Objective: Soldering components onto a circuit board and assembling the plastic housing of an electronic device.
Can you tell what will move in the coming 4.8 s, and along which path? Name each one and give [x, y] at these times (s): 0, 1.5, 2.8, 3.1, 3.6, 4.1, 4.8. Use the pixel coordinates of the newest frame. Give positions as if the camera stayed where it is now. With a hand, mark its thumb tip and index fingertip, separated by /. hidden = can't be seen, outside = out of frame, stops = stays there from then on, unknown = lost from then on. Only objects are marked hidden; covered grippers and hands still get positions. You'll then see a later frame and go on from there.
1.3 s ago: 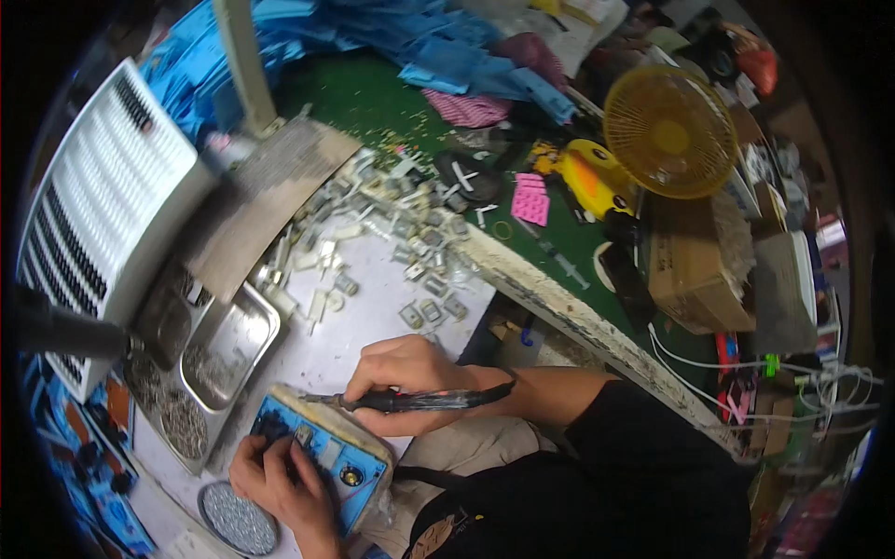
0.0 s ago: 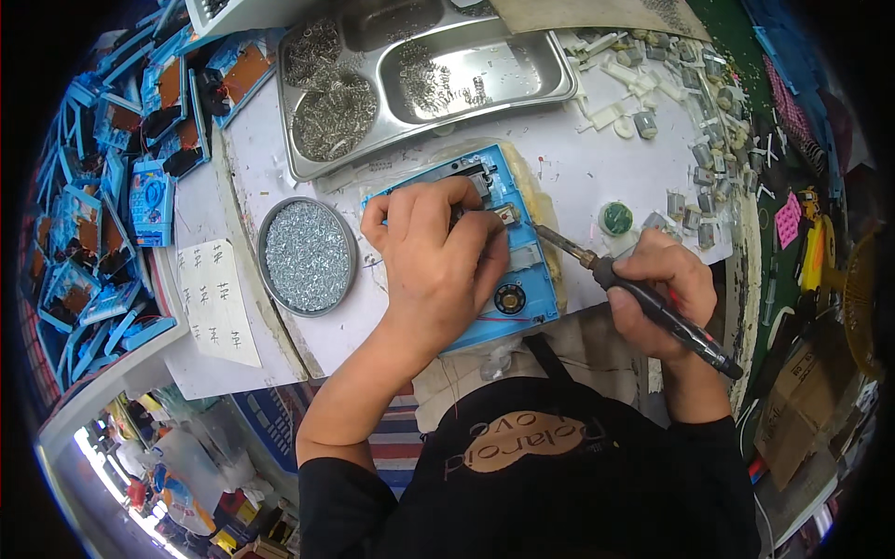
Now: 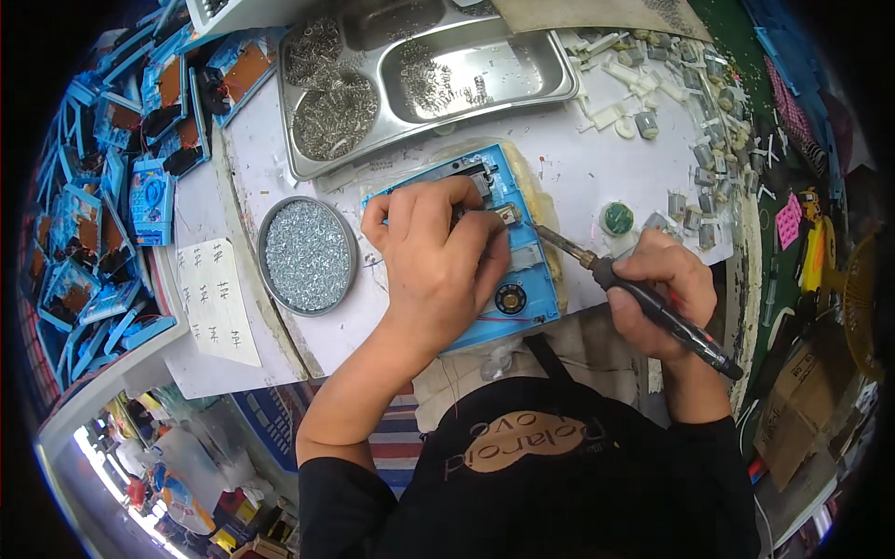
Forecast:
black soldering iron: [636, 293] [638, 286] [630, 229] [617, 234] [620, 236] [629, 237] [591, 235]
left hand: [491, 239]/[492, 226] [493, 238]/[494, 225] [457, 267]/[471, 245] [464, 266]/[492, 244] [459, 266]/[491, 248] [450, 263]/[480, 242] [385, 265]/[396, 234]
right hand: [607, 291]/[622, 265] [615, 286]/[629, 259] [609, 241]/[614, 188] [595, 245]/[600, 193] [600, 244]/[603, 193] [610, 246]/[613, 194] [571, 246]/[569, 194]

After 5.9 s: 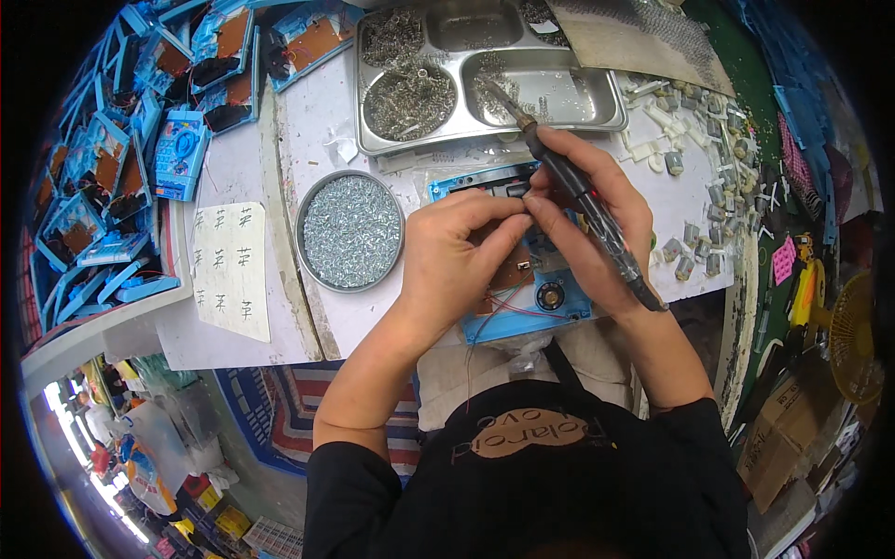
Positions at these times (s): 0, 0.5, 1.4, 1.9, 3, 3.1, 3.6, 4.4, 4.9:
black soldering iron: [571, 182] [576, 185] [633, 227] [620, 275] [545, 187] [542, 184] [575, 173] [609, 279] [601, 276]
left hand: [519, 219]/[518, 209] [523, 222]/[516, 215] [507, 228]/[501, 225] [502, 227]/[496, 225] [501, 234]/[495, 229] [502, 233]/[495, 228] [503, 230]/[498, 223] stops
right hand: [539, 199]/[545, 134] [538, 212]/[549, 137] [603, 241]/[623, 192] [605, 285]/[613, 253] [530, 206]/[508, 148] [532, 205]/[508, 147] [553, 204]/[543, 139] [594, 285]/[596, 260] [587, 279]/[586, 259]

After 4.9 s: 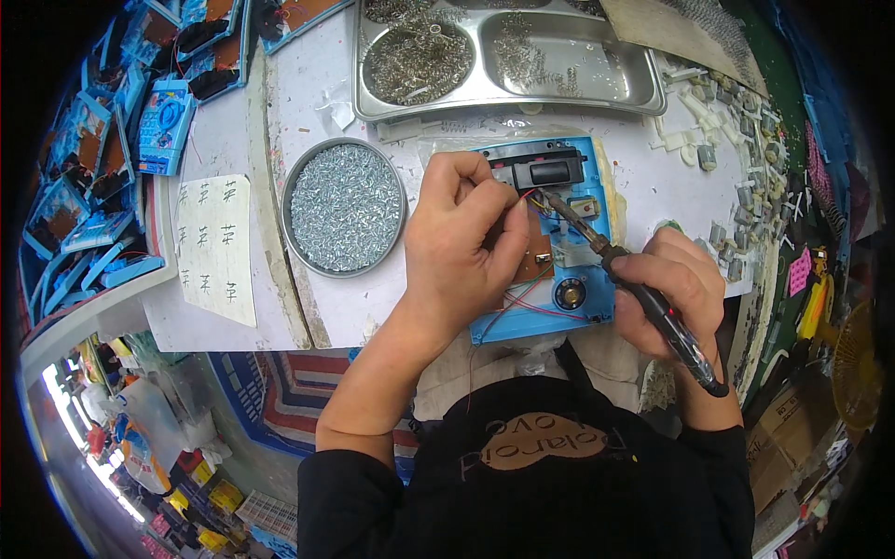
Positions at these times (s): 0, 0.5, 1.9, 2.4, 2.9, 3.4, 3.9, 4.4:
black soldering iron: [632, 279] [638, 282] [643, 270] [647, 275] [656, 280] [662, 280] [728, 241] [622, 218]
right hand: [614, 280]/[619, 259] [623, 286]/[623, 271] [625, 267]/[620, 241] [632, 277]/[630, 248] [639, 282]/[642, 252] [644, 280]/[651, 251] [695, 264]/[722, 210] [593, 240]/[610, 179]

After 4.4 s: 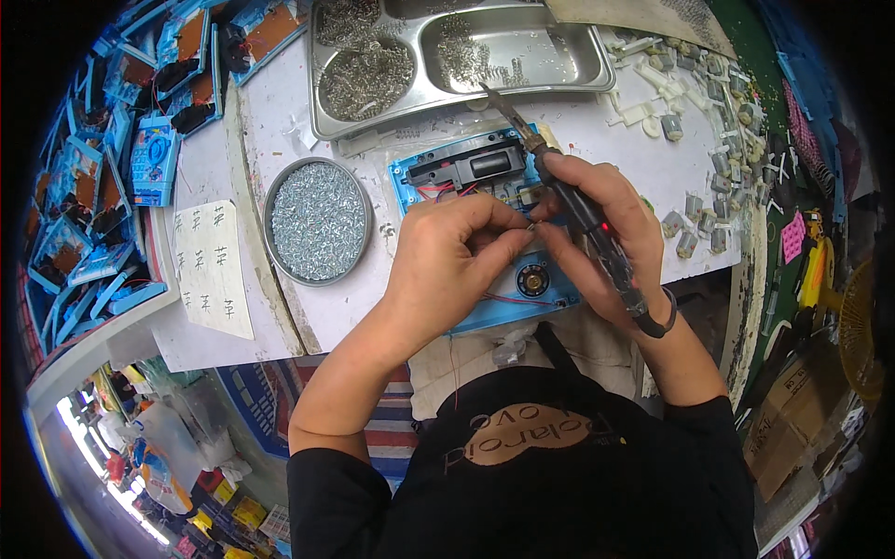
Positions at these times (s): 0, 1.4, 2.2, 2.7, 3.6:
black soldering iron: [571, 198] [624, 288] [669, 286] [641, 293] [643, 297]
left hand: [522, 237]/[515, 229] [505, 272]/[517, 257] [509, 275]/[525, 260] [504, 280]/[520, 264] [513, 280]/[512, 270]
right hand: [549, 224]/[547, 162] [624, 298]/[610, 282] [666, 300]/[659, 271] [632, 303]/[621, 285] [637, 309]/[632, 287]

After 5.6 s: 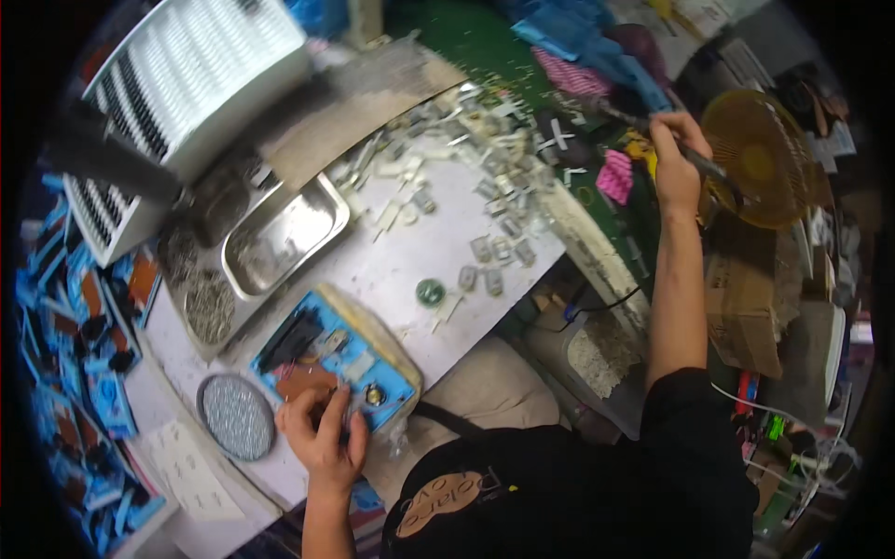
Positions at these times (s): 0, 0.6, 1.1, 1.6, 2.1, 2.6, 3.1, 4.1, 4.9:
black soldering iron: [674, 145] hidden hidden [592, 117] hidden hidden hidden hidden hidden
blue plastic back cover: hidden hidden hidden hidden hidden hidden [418, 104] [338, 357] [337, 361]
left hand: [355, 414]/[345, 389] [348, 375]/[326, 348] [354, 374]/[337, 343] [354, 377]/[335, 346] [352, 383]/[332, 352] [335, 366]/[324, 352] [319, 331]/[292, 307] [334, 391]/[257, 358] [342, 420]/[295, 393]
right hand: [653, 127]/[651, 124] [353, 330]/[362, 312] [356, 323]/[366, 310] [360, 326]/[364, 315] [349, 259]/[369, 243] [489, 25]/[497, 20] [406, 42]/[350, 45] [396, 350]/[366, 303] [392, 361]/[348, 327]

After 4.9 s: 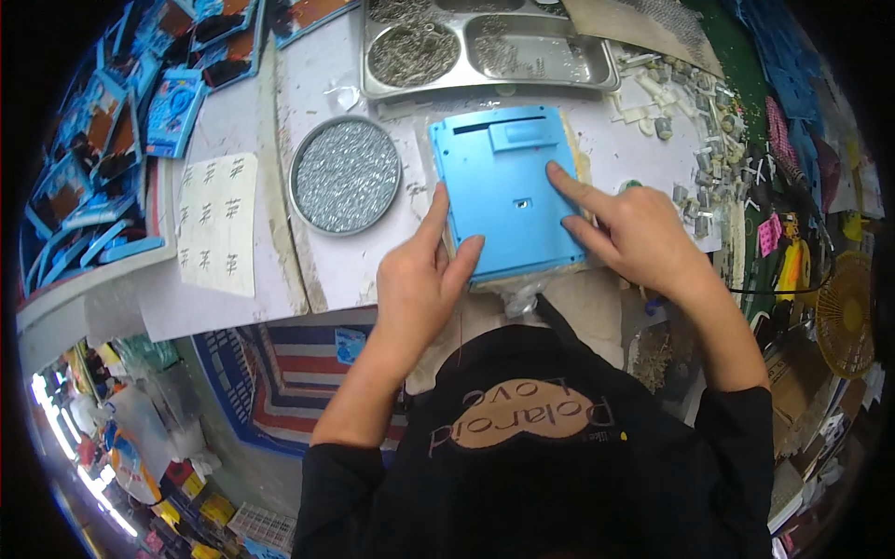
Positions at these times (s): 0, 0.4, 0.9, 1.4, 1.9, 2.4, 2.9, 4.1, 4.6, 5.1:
left hand: [473, 247]/[437, 190] [503, 275]/[508, 200] [502, 282]/[506, 210] [349, 199]/[341, 192] [417, 167]/[409, 174] [447, 155]/[427, 161] [342, 181]/[328, 181] [528, 226]/[539, 216] [539, 247]/[562, 224] [539, 298]/[553, 296]
right hand: [574, 223]/[555, 166] [584, 185]/[572, 158] [565, 146]/[572, 136] [383, 146]/[384, 143] [514, 88]/[518, 78] [551, 106]/[550, 94] [377, 142]/[375, 140] [564, 189]/[575, 174] [606, 199]/[610, 184] [561, 311]/[562, 277]

